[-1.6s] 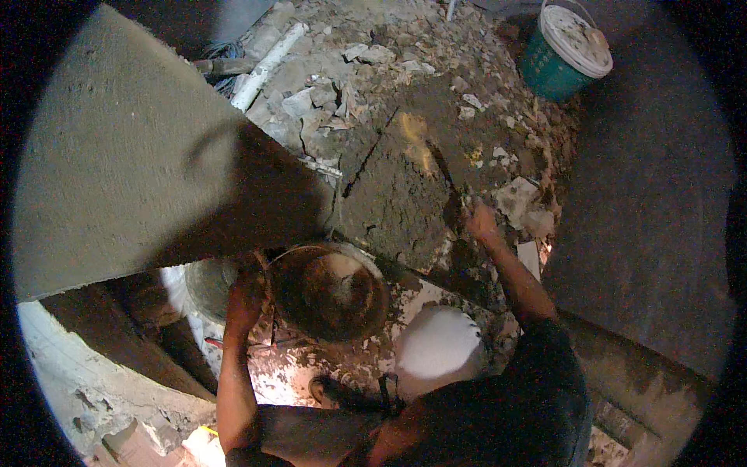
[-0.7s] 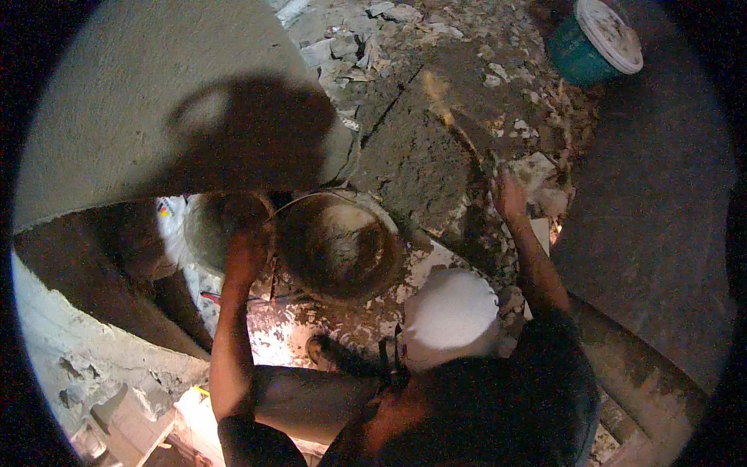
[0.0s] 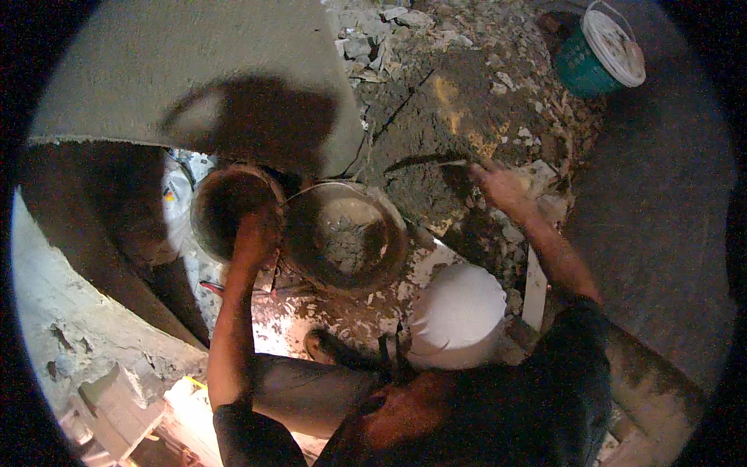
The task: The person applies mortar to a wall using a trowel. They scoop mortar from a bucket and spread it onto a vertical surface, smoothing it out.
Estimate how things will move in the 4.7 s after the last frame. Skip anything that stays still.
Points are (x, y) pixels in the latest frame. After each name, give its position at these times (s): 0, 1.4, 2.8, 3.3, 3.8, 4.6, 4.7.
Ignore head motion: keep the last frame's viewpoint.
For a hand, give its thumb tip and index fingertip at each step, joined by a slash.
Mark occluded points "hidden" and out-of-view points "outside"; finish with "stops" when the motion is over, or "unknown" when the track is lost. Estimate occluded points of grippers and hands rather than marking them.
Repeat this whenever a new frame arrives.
metal trowel with wooden handle: (444, 162) (471, 183) (448, 99) (445, 112) (457, 164) (495, 109) (493, 107)
left hand: (278, 217)/(276, 207) (282, 221)/(282, 216) (285, 219)/(281, 214) (278, 231)/(280, 227) (285, 221)/(280, 219) (273, 221)/(271, 207) (273, 220)/(271, 201)
right hand: (486, 178)/(474, 167) (481, 187)/(483, 180) (469, 119)/(478, 108) (454, 128)/(459, 122) (485, 179)/(486, 164) (508, 144)/(513, 134) (500, 140)/(504, 128)

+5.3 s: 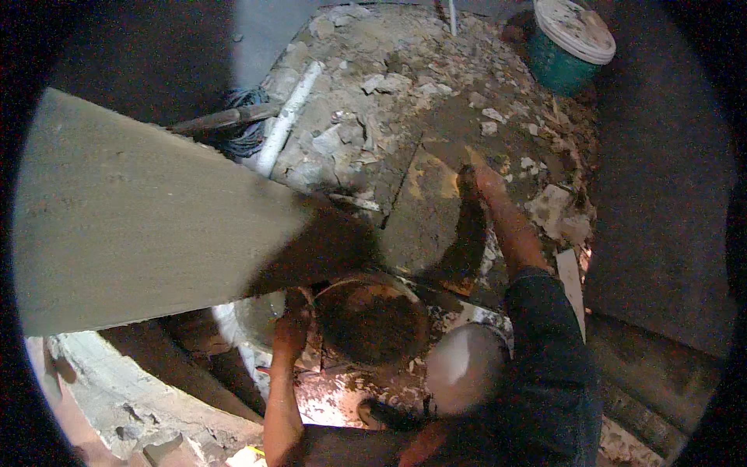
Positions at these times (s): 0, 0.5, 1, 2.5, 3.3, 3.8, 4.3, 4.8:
metal trowel with wooden handle: (473, 163) (467, 242) (440, 265) (446, 241) (465, 229) (448, 230) (458, 266) (453, 266)
left hand: (305, 316)/(304, 315) (313, 319)/(312, 313) (317, 310)/(314, 305) (320, 312)/(316, 302) (313, 314)/(311, 308) (312, 313)/(311, 304) (315, 319)/(311, 310) (312, 314)/(308, 310)
right hand: (473, 174)/(475, 160) (482, 253)/(477, 239) (489, 288)/(483, 270) (479, 270)/(477, 250) (489, 256)/(490, 244) (469, 239)/(464, 226) (490, 267)/(496, 254) (482, 278)/(481, 276)

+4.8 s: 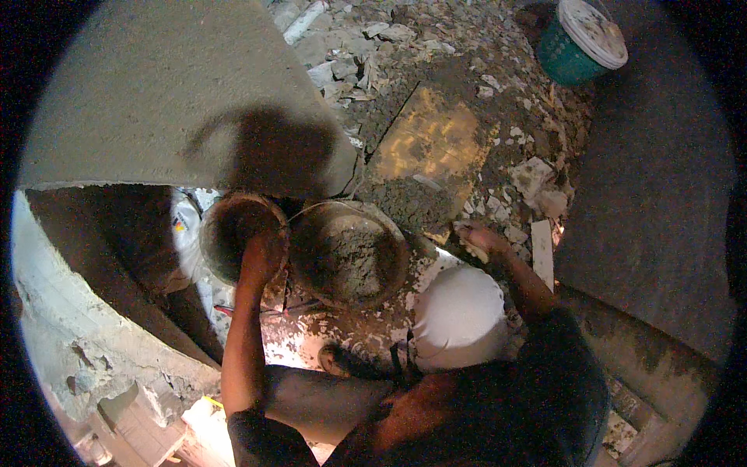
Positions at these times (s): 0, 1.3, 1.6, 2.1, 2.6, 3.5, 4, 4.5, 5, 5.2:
metal trowel with wooden handle: (430, 214) (419, 174) (404, 183) (401, 194) (405, 205) (407, 198) (399, 201) (431, 191) (370, 266) (369, 285)
left hand: (284, 241)/(279, 237) (287, 236)/(282, 229) (285, 245)/(279, 233) (280, 240)/(278, 234) (281, 239)/(278, 236) (282, 239)/(278, 229) (286, 235)/(282, 231) (301, 227)/(300, 229) (298, 232)/(302, 229) (303, 236)/(311, 230)
right hand: (459, 230)/(456, 228) (445, 201)/(441, 188) (443, 208)/(438, 196) (431, 205)/(434, 201) (433, 221)/(433, 215) (459, 232)/(453, 212) (432, 221)/(426, 209) (486, 227)/(477, 206) (445, 265)/(416, 245) (422, 287)/(393, 275)

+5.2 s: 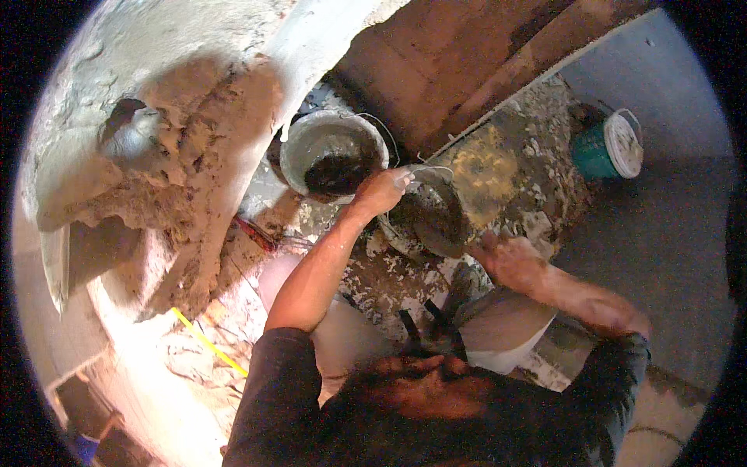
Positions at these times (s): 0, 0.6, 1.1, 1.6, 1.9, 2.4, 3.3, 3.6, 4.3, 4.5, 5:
metal trowel with wooden handle: (444, 239) (443, 235) (461, 239) (463, 214) (432, 212) (434, 223) (424, 193) (452, 225) (420, 215) (432, 224) (438, 219)
right hand: (486, 254)/(470, 237) (473, 242)/(468, 235) (482, 245)/(475, 237) (480, 226)/(483, 214) (455, 230)/(460, 222) (461, 235)/(464, 229) (455, 212)/(458, 204) (477, 223)/(476, 222) (440, 246)/(440, 236) (462, 243)/(459, 232) (462, 236)/(460, 224)

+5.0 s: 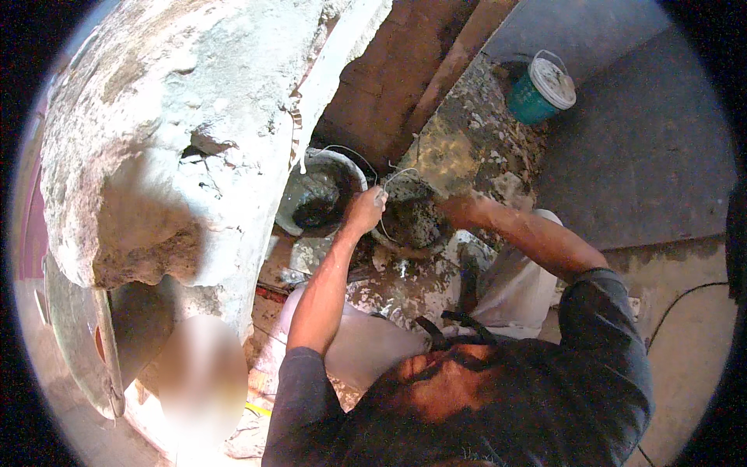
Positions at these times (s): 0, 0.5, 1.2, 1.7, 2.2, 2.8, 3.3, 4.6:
metal trowel with wooden handle: (423, 212) (432, 207) (407, 222) (409, 221) (422, 226) (420, 219) (419, 203) (426, 216)
dark mortar bucket with wire handle: (412, 216) (417, 217) (412, 219) (402, 218) (407, 219) (401, 222) (401, 225) (391, 225)
left hand: (384, 195)/(383, 199) (385, 198)/(383, 202) (382, 199)/(381, 205) (372, 196)/(369, 198) (374, 197)/(371, 199) (363, 205)/(363, 203) (370, 216)/(367, 208) (369, 237)/(351, 225)
right hand: (449, 217)/(442, 208) (447, 219)/(440, 211) (436, 247)/(431, 236) (436, 243)/(432, 237) (439, 233)/(428, 221) (432, 233)/(417, 216) (452, 235)/(447, 221) (471, 221)/(455, 210)

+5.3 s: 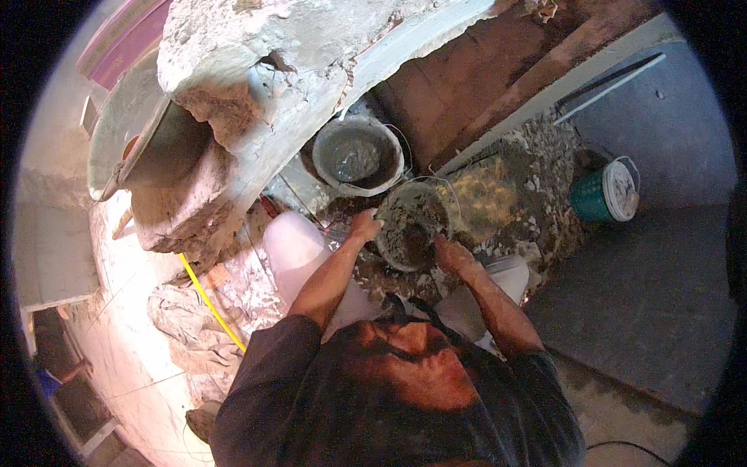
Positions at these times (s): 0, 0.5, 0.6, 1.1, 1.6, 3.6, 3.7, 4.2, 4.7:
metal trowel with wooden handle: (420, 237) (413, 230) (420, 222) (421, 234) (412, 223) (418, 216) (410, 225) (426, 244) (413, 230)
orange plastic water dipper: (130, 147) (130, 147) (130, 147) (130, 147) (123, 147) (268, 161) (354, 210) (383, 236) (380, 187)
left hand: (384, 223)/(376, 210) (385, 222)/(381, 212) (381, 223)/(377, 213) (381, 217)/(375, 209) (88, 167)/(111, 141) (286, 171)/(333, 117) (346, 204)/(380, 181) (411, 236)/(406, 230) (385, 181)/(405, 159)
right hand: (442, 255)/(436, 240) (434, 240)/(426, 221) (446, 258)/(435, 236) (449, 242)/(444, 235) (435, 239)/(433, 237) (424, 220)/(423, 219) (409, 207)/(402, 211) (403, 215)/(396, 214) (419, 209)/(421, 207)

